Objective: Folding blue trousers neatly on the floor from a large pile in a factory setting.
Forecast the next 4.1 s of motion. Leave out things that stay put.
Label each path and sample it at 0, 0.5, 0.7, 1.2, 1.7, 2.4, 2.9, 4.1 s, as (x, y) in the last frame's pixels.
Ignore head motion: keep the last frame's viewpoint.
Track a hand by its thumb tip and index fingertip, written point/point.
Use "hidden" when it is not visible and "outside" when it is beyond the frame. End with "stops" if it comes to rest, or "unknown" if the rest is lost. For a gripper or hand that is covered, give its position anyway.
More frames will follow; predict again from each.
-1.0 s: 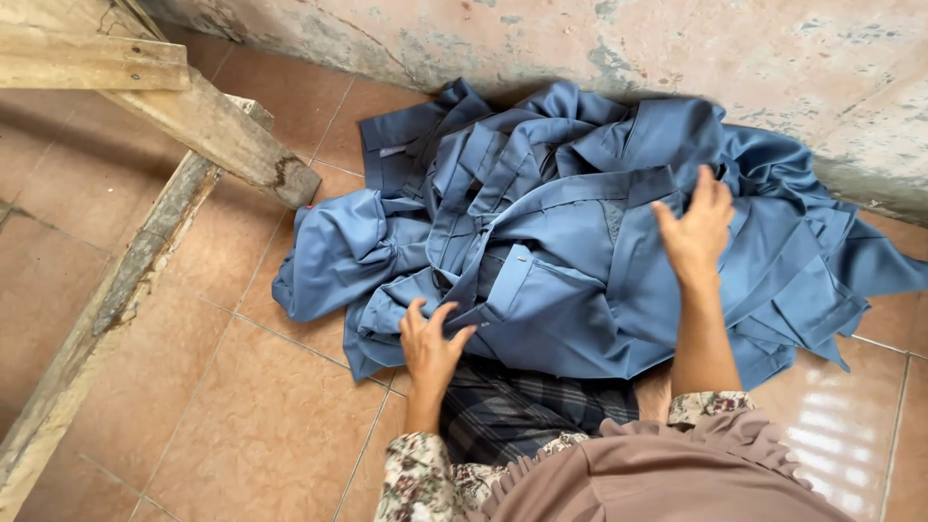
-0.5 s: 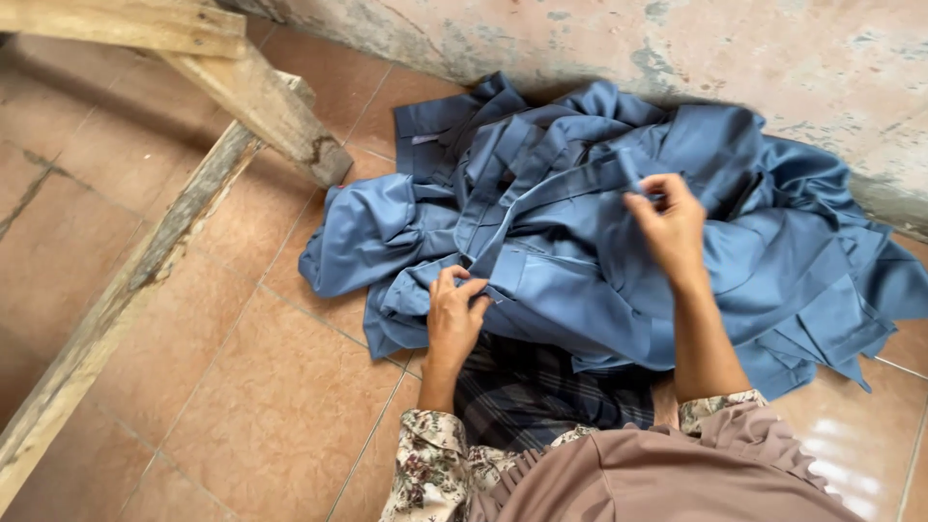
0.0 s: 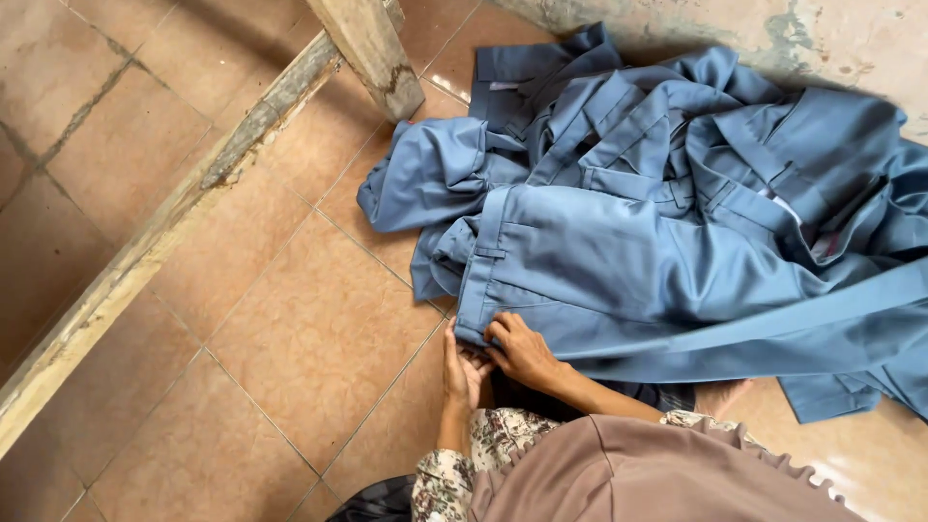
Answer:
blue trousers: (652, 283) (647, 279) (613, 275) (529, 279) (453, 289) (380, 389) (379, 380) (296, 436)
left hand: (446, 329)/(450, 315) (452, 266)/(414, 247) (410, 264)/(372, 245) (329, 354)/(297, 347) (306, 450)/(293, 443) outside (272, 491)/(304, 493) (312, 464)/(321, 470)
right hand: (489, 350)/(493, 339) (589, 340)/(574, 337) (565, 369)/(581, 350) (469, 305)/(476, 306) (403, 347)/(407, 348) (305, 498)/(313, 493) (402, 424)/(392, 425) (408, 415)/(377, 415)

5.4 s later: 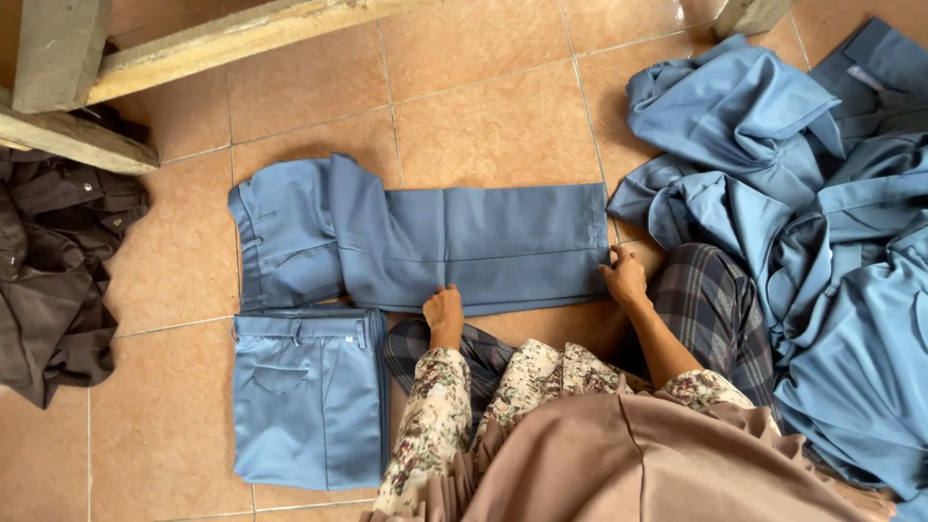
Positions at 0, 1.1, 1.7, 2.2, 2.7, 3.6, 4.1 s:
blue trousers: (413, 244) (409, 257) (441, 242) (455, 255) (438, 258) (450, 244) (518, 252)
left hand: (445, 299)/(451, 292) (448, 321)/(443, 303) (495, 324)/(495, 288) (583, 361)/(588, 343) (529, 331)/(539, 325) (471, 312)/(461, 288) (615, 350)/(590, 338)
right hand: (601, 267)/(611, 247) (577, 267)/(603, 254) (633, 254)/(640, 237) (595, 240)/(604, 197) (571, 269)/(578, 247) (595, 268)/(598, 238) (513, 250)/(537, 207)

